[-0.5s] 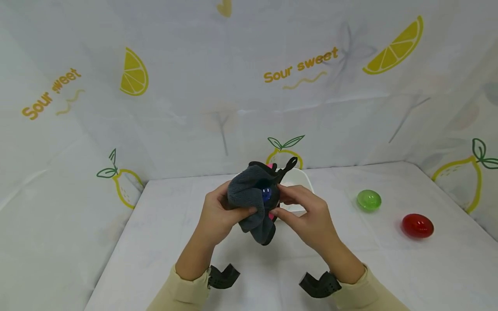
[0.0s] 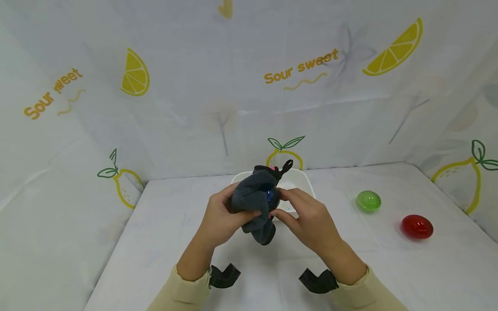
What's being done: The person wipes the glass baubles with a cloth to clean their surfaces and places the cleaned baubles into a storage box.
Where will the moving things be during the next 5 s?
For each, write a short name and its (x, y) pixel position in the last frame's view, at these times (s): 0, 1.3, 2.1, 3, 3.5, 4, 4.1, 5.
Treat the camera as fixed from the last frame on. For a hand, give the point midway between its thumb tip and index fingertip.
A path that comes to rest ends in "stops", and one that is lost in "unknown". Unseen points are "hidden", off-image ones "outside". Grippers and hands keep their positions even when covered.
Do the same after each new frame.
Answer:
blue glass bauble: (272, 198) (274, 200) (266, 191) (266, 193) (264, 190) (268, 191) (269, 192) (270, 185)
left hand: (263, 200) (267, 200) (259, 193) (261, 196) (261, 195) (262, 192) (262, 193) (268, 189)
right hand: (280, 205) (282, 210) (271, 194) (279, 191) (273, 193) (274, 191) (275, 192) (278, 186)

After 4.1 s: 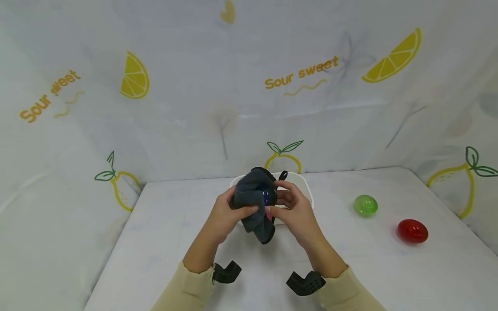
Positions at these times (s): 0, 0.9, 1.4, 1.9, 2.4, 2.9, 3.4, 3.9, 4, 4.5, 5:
dark gray cleaning cloth: (252, 200) (257, 196) (257, 206) (252, 200) (257, 203) (257, 206) (257, 201) (256, 204) (254, 204) (252, 200) (213, 179)
blue glass bauble: (268, 197) (270, 189) (271, 204) (268, 201) (275, 203) (274, 205) (272, 199) (273, 196) (273, 196) (272, 196) (261, 189)
left hand: (262, 198) (267, 194) (266, 203) (260, 198) (268, 200) (268, 203) (265, 203) (266, 206) (266, 206) (262, 202) (218, 181)
right hand: (275, 196) (277, 190) (279, 199) (274, 200) (280, 199) (278, 202) (279, 198) (280, 199) (281, 199) (280, 196) (272, 186)

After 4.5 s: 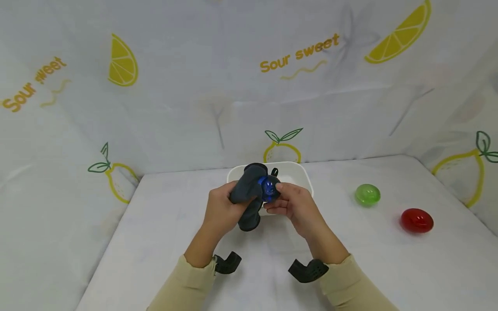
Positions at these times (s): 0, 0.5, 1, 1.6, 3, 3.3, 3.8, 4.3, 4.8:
dark gray cleaning cloth: (247, 192) (207, 170) (195, 194) stops
blue glass bauble: (269, 187) (259, 180) (248, 190) (242, 191) (240, 182) stops
left hand: (258, 194) (211, 172) (211, 195) (215, 193) stops
right hand: (277, 187) (269, 176) (253, 187) (247, 188) (274, 175) (322, 165) (361, 177) (362, 183) (363, 192)

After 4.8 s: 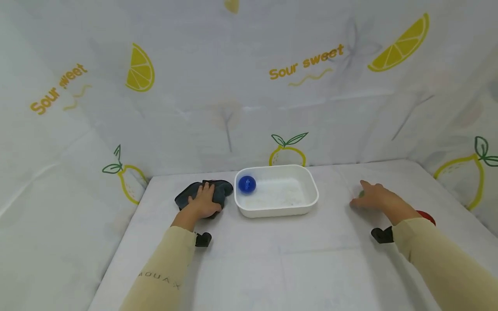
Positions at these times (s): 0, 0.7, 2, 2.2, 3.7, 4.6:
dark gray cleaning cloth: (202, 194) (192, 184) (254, 195) (254, 196) (258, 202) (251, 201)
green glass bauble: (363, 196) hidden (277, 191) (275, 194) (275, 193) (271, 200)
left hand: (222, 196) (197, 185) (261, 196) (258, 192) (271, 199) (263, 193)

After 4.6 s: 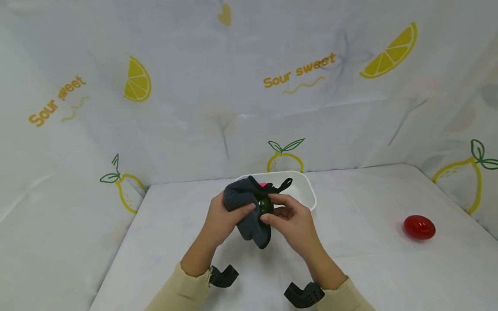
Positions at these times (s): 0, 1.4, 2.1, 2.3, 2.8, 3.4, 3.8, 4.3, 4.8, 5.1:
dark gray cleaning cloth: (247, 207) (255, 210) (253, 211) (253, 210) (251, 209) (238, 191) (242, 187) (261, 204) (251, 194) (257, 197)
green glass bauble: (264, 206) (270, 206) (267, 202) (267, 202) (270, 199) (265, 209) (267, 207) (277, 198) (274, 202) (276, 202)
left hand: (259, 199) (270, 208) (265, 205) (265, 204) (260, 201) (243, 189) (249, 192) (266, 202) (257, 196) (263, 199)
right hand: (271, 208) (276, 204) (275, 205) (275, 205) (278, 200) (274, 208) (274, 206) (287, 194) (278, 204) (281, 202)

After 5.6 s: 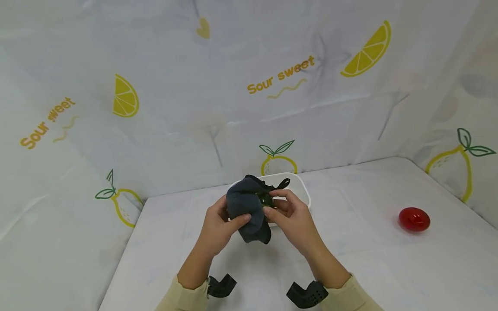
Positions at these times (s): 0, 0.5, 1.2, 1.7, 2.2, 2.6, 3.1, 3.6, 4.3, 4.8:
dark gray cleaning cloth: (247, 206) (245, 204) (248, 207) (246, 207) (248, 209) (248, 212) (244, 210) (239, 207) (246, 209) (238, 208)
left hand: (254, 205) (252, 201) (254, 206) (253, 204) (255, 208) (258, 212) (251, 205) (246, 201) (254, 208) (244, 200)

